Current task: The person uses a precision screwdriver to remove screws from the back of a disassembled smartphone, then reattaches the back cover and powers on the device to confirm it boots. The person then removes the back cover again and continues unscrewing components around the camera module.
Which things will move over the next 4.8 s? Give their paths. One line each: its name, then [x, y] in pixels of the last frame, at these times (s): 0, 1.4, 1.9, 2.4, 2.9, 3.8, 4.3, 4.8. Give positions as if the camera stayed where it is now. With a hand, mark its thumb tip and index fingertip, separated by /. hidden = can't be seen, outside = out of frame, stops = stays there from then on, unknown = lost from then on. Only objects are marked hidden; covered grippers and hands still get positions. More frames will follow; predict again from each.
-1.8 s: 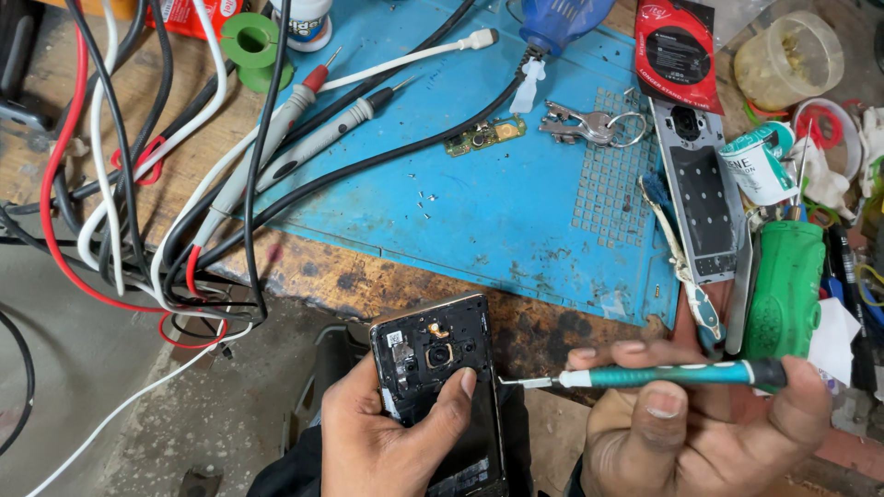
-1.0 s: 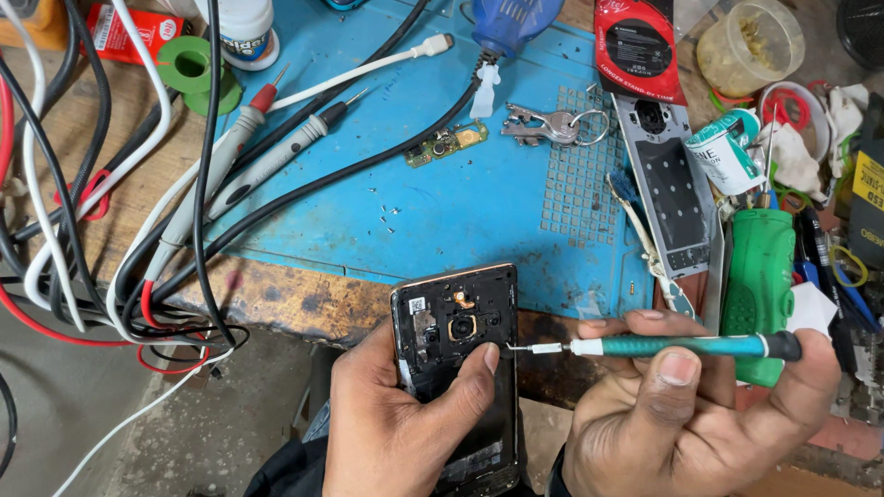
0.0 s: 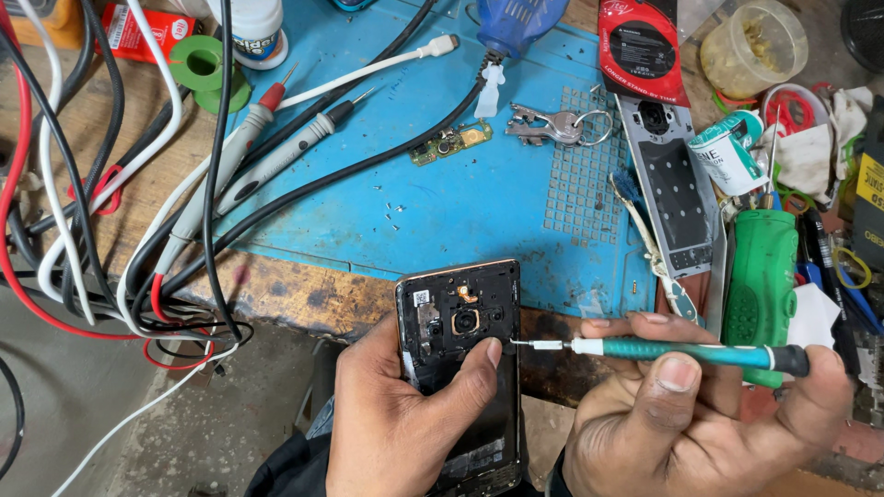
black smartphone without back cover: [463, 376] [466, 376] [462, 375] [458, 380] [458, 380] [348, 396] [417, 416] [450, 430]
teal precision screwdriver: [663, 352] [651, 421] [649, 402] [650, 392] [645, 375] [517, 247] [652, 314] [646, 390]
left hand: [494, 353]/[482, 318] [495, 353]/[484, 321] [494, 352]/[483, 323] [489, 357]/[481, 328] [489, 357]/[483, 329] [356, 372]/[352, 341] [432, 402]/[424, 354] [474, 429]/[471, 378]
right hand: [685, 354]/[812, 356] [630, 401]/[655, 366] [739, 338]/[597, 330] [764, 391]/[643, 354] [776, 371]/[617, 339] [493, 257]/[604, 237] [634, 310]/[802, 303] [648, 348]/[678, 284]

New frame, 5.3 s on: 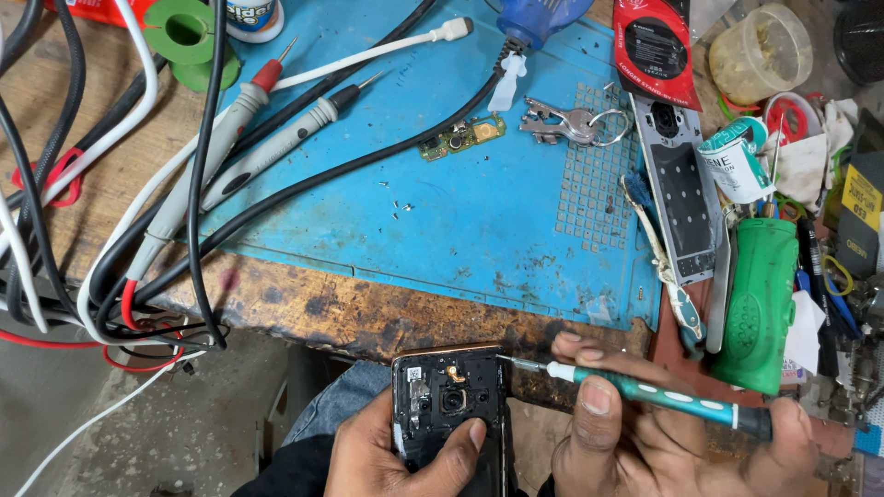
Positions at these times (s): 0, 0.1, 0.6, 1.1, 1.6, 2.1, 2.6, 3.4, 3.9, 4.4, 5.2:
black smartphone without back cover: [452, 435] [453, 436] [457, 437] [455, 439] [459, 433] [462, 429] [463, 430] [486, 447] stops
teal precision screwdriver: [641, 392] [639, 394] [606, 376] [602, 355] [591, 373] [528, 204] [536, 212] [632, 482] [645, 428] [643, 422] [625, 445]
left hand: [474, 429]/[470, 375] [474, 431]/[470, 376] [479, 426]/[475, 376] [481, 424]/[477, 376] [480, 425]/[480, 377] [484, 425]/[478, 376] [486, 425]/[483, 377] [481, 478]/[486, 372] [483, 469]/[482, 382] stops
right hand: [602, 364]/[778, 325] [726, 371]/[709, 272] [715, 342]/[588, 346] [686, 331]/[587, 346] [581, 392]/[616, 347] [491, 236]/[638, 205] [498, 238]/[653, 212] [609, 469]/[601, 425] [582, 406]/[587, 365] [755, 407]/[579, 394] [558, 425]/[584, 400]

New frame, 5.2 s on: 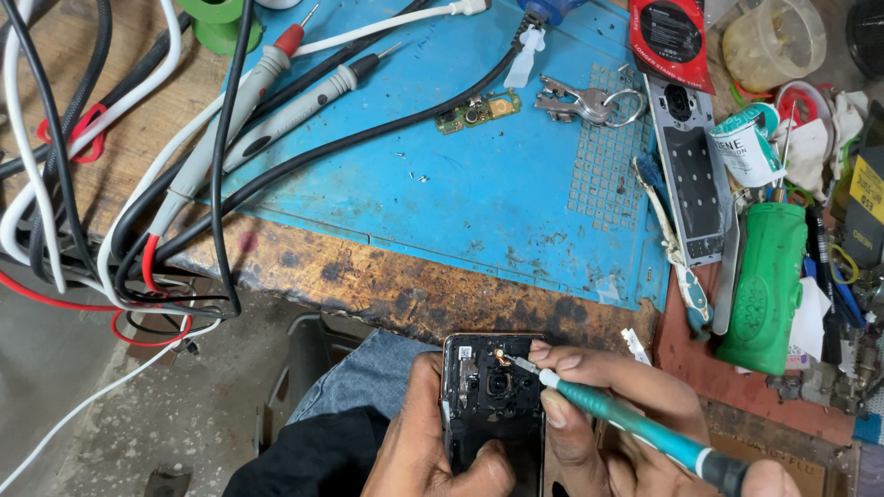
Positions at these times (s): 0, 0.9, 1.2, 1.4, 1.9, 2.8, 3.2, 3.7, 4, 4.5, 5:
black smartphone without back cover: [495, 425] [504, 422] [504, 421] [504, 419] [505, 419] [496, 398] [497, 397] [498, 398] stops
teal precision screwdriver: [630, 421] [627, 371] [610, 381] [610, 371] [620, 362] [534, 105] [521, 105] [536, 107] [634, 262] [591, 288] [593, 299]
left hand: [493, 443]/[489, 365] [475, 430]/[540, 398] [448, 392]/[529, 375] [442, 375]/[528, 372] [450, 366]/[535, 364] [443, 348]/[533, 357] [446, 349]/[535, 360] [445, 349]/[539, 360] [451, 351]/[538, 359] [446, 354]/[521, 347] [450, 348]/[508, 339]
right hand: [564, 401]/[589, 379] [677, 328]/[617, 292] [625, 349]/[680, 238] [636, 361]/[686, 276] [706, 338]/[613, 342] [497, 137]/[639, 37] [488, 133]/[618, 34] [504, 125]/[663, 25] [606, 277]/[779, 219] [570, 305]/[723, 258] [559, 312]/[722, 276]

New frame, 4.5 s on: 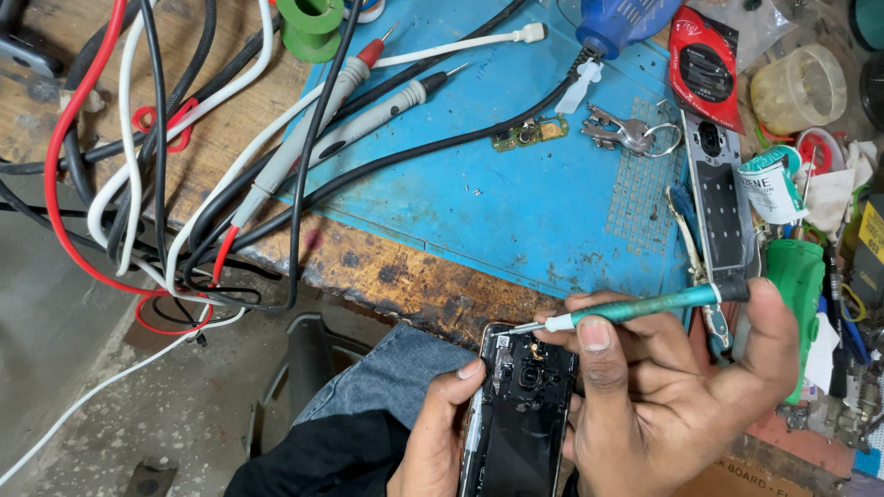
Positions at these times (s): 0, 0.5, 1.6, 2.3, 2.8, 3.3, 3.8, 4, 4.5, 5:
black smartphone without back cover: [521, 417] [521, 416] [514, 416] [511, 410] [513, 412] [510, 415] [510, 415] [511, 413] [503, 407] [495, 405]
teal precision screwdriver: [624, 311] [629, 321] [632, 341] [612, 348] [607, 342] [605, 337] [606, 336] [606, 337] [586, 335] [732, 251]
left hand: [470, 365]/[543, 363] [473, 359]/[529, 354] [474, 342]/[559, 386] [445, 386]/[503, 364] [448, 409]/[520, 371] [447, 405]/[518, 380] [451, 377]/[546, 403] [461, 378]/[549, 397] [451, 378]/[517, 377] [437, 368]/[533, 359]
right hand: [604, 325]/[754, 291] [593, 331]/[757, 308] [591, 346]/[758, 350] [721, 322]/[545, 316] [705, 322]/[573, 335] [678, 328]/[572, 343] [652, 370]/[590, 356] [648, 292]/[531, 329] [643, 330]/[555, 340] [686, 283]/[839, 273]

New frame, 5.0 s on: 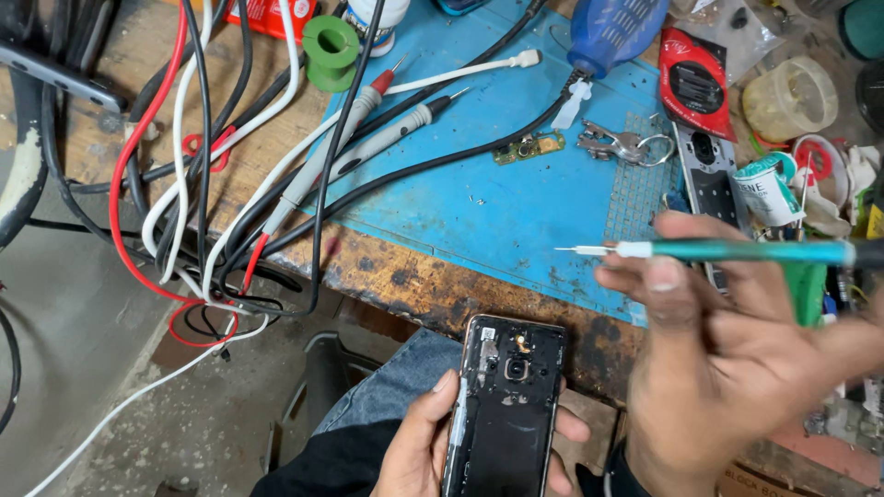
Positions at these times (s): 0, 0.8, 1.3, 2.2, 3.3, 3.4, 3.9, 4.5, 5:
black smartphone without back cover: [506, 410] [481, 400] [481, 397] [582, 407] [600, 396] [596, 398] [578, 405] stops
teal precision screwdriver: [725, 250] [596, 172] [630, 189] [790, 466] [843, 468] [820, 467] [794, 473] [779, 489] [776, 439]
left hand: [449, 374]/[542, 364] [419, 364]/[514, 353] [418, 363]/[518, 351] [511, 370]/[619, 381] [527, 335]/[647, 343] [521, 337]/[643, 347] [485, 347]/[612, 372] [478, 350]/[597, 355] [481, 356]/[599, 364]
right hand: [683, 282]/[828, 267] [559, 177]/[692, 134] [600, 203]/[770, 159] [770, 478]/[763, 438] [817, 451]/[703, 409] [766, 436]/[691, 404] [762, 472]/[779, 443] [740, 490]/[753, 454] [743, 422]/[750, 390]

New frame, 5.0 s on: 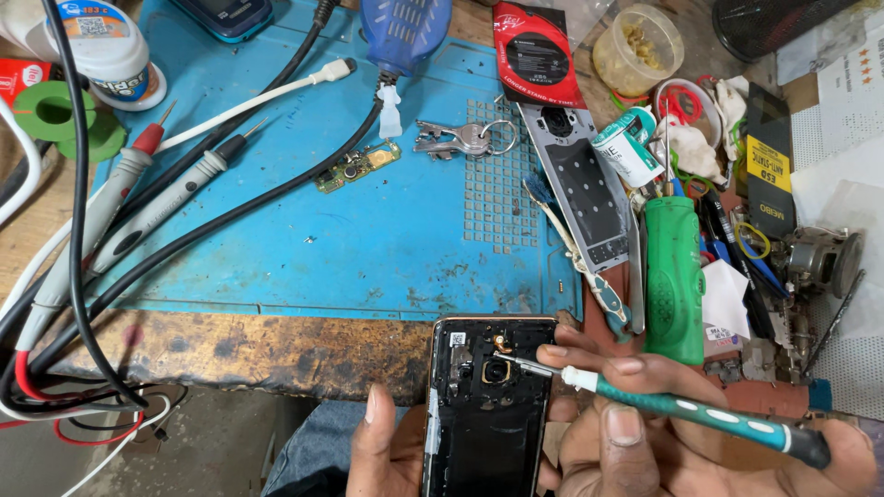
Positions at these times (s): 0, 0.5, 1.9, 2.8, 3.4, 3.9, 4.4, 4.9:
black smartphone without back cover: [488, 414] [489, 413] [487, 404] [489, 404] [379, 393] [436, 358] [468, 330] [469, 327]
teal precision screwdriver: [666, 405] [656, 400] [593, 319] [698, 364] [482, 244] [516, 218] stops
left hand: [374, 384]/[506, 359] [373, 384]/[504, 362] [386, 375]/[510, 353] [383, 381]/[513, 363] [266, 395]/[378, 309] [412, 415]/[322, 290] [427, 385]/[432, 359] [462, 391]/[469, 348]
right hand: [634, 394]/[636, 358] [611, 395]/[617, 363] [532, 356]/[684, 284] [574, 323]/[810, 241] [511, 286]/[506, 221] [522, 399]/[538, 381] [535, 365]/[547, 331] [536, 361]/[545, 323]

